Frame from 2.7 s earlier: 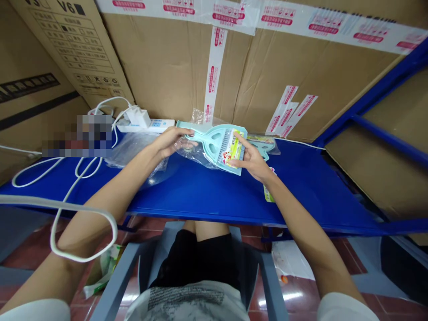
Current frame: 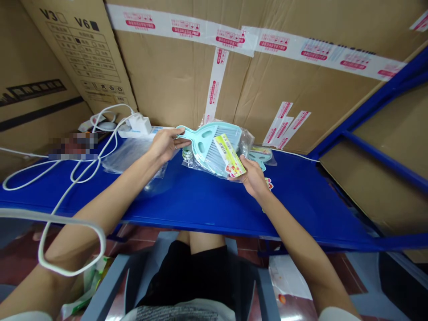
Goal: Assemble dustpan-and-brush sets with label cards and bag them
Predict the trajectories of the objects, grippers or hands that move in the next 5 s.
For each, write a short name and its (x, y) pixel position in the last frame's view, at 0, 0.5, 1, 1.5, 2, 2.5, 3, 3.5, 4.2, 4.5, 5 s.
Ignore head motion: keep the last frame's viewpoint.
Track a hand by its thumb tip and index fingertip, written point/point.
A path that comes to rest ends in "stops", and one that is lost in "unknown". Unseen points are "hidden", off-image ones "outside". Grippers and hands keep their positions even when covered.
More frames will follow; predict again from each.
yellow-green label card: (229, 156) (229, 163) (229, 163) (225, 172) (225, 173) (237, 157) (236, 146) (236, 147) (236, 150) (237, 154) (234, 156)
right hand: (236, 155)/(233, 161) (237, 159)/(246, 151) (232, 166)/(233, 153) (230, 166)/(234, 159) (231, 165)/(237, 158) (242, 161)/(244, 153) (239, 160)/(239, 149) (238, 159)/(237, 152) (240, 159)/(236, 153) (234, 163)/(233, 152) (234, 162)/(238, 151)

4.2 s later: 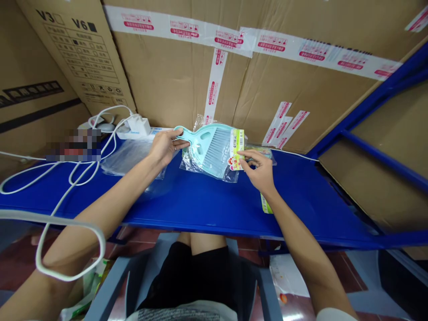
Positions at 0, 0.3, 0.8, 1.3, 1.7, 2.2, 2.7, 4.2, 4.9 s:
blue dustpan-and-brush set with clear bag: (209, 149) (210, 149) (211, 152) (212, 154) (212, 153) (216, 156) stops
yellow-green label card: (236, 150) (237, 153) (234, 156) (241, 154) (231, 155) (228, 159) stops
left hand: (184, 131)/(183, 134) (185, 132)/(183, 134) (186, 133)/(185, 136) (188, 134)/(186, 137) (188, 134)/(186, 137) (192, 137)/(188, 140) (196, 138)/(191, 142) (200, 142)/(201, 143) (199, 142)/(201, 143)
right hand: (240, 159)/(236, 153) (234, 163)/(233, 152) (234, 161)/(237, 150) (243, 156)/(243, 152) (234, 161)/(234, 153) (230, 163)/(239, 161) (228, 167)/(235, 153) (243, 150)/(240, 159) (243, 155)/(251, 153)

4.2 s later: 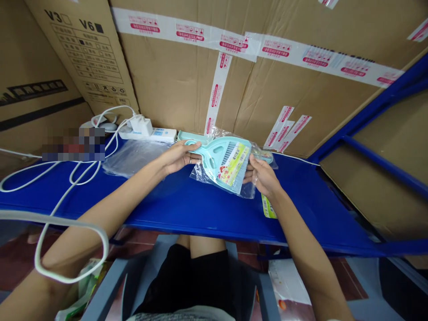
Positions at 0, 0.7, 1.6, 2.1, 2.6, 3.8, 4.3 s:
blue dustpan-and-brush set with clear bag: (222, 162) (221, 160) (222, 160) (222, 161) (222, 162) (267, 153) (257, 158)
yellow-green label card: (233, 164) (231, 162) (232, 163) (229, 164) (233, 168) (268, 147) (258, 151)
right hand: (245, 153)/(242, 162) (245, 158)/(253, 157) (243, 162)/(241, 160) (235, 168)/(233, 156) (235, 169)/(235, 162) (265, 143)/(262, 142) (260, 155)/(262, 153)

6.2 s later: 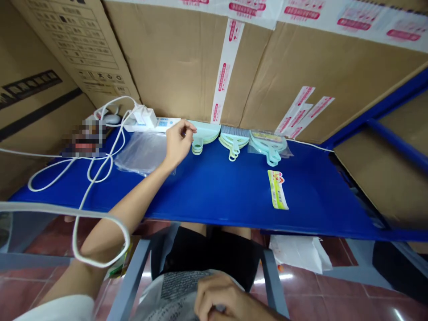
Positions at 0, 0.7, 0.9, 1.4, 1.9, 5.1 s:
light blue dustpan: (204, 133) (205, 127) (205, 124) (245, 156) (235, 191) (200, 177)
pale green dustpan: (204, 141) (204, 141) (206, 138) (224, 162) (248, 195) (246, 184)
left hand: (191, 133)/(195, 133) (203, 144)/(200, 148) (200, 138)/(198, 141) (232, 204)/(232, 206) (223, 227)/(230, 227) (159, 175)/(164, 168)
right hand: outside (232, 210)/(235, 213) (230, 208)/(232, 211) (255, 195)/(269, 174) (242, 205)/(253, 179) (259, 230)/(257, 234)

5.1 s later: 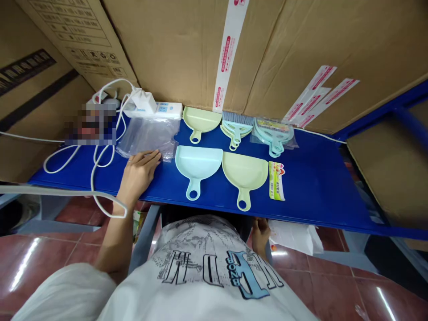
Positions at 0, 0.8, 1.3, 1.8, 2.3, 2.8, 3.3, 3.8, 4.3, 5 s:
light blue hand brush: (237, 126) (237, 126) (237, 126) (237, 126) (234, 125) (234, 129) (242, 101) (193, 168) (192, 169) (191, 185)
left hand: (159, 162)/(164, 155) (201, 204)/(207, 182) (200, 210)/(205, 182) (197, 208)/(204, 185) (198, 206)/(205, 184) (197, 194)/(202, 175) (184, 114)/(185, 113) (187, 119)/(187, 117) (189, 121)/(188, 121) (191, 123)/(186, 126)

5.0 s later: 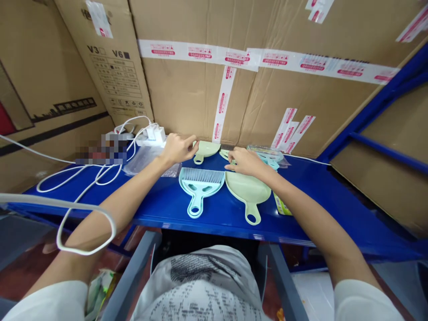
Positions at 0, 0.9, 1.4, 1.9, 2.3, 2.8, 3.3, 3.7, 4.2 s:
pale green hand brush: (227, 154) (241, 144) (243, 189) (249, 192) stops
left hand: (197, 142)/(192, 146) (222, 175)/(221, 178) (223, 180)/(225, 181) (214, 157)/(213, 161) (207, 164)/(206, 161) (205, 159)/(205, 159) (203, 155)/(202, 157) stops
right hand: (227, 165)/(230, 162) (249, 139)/(252, 142) (255, 212)/(265, 215) (231, 168)/(231, 170) (228, 167)/(235, 169) (207, 186)/(207, 174) (202, 200)/(194, 188) (211, 199)/(197, 183) (257, 218)/(240, 195)

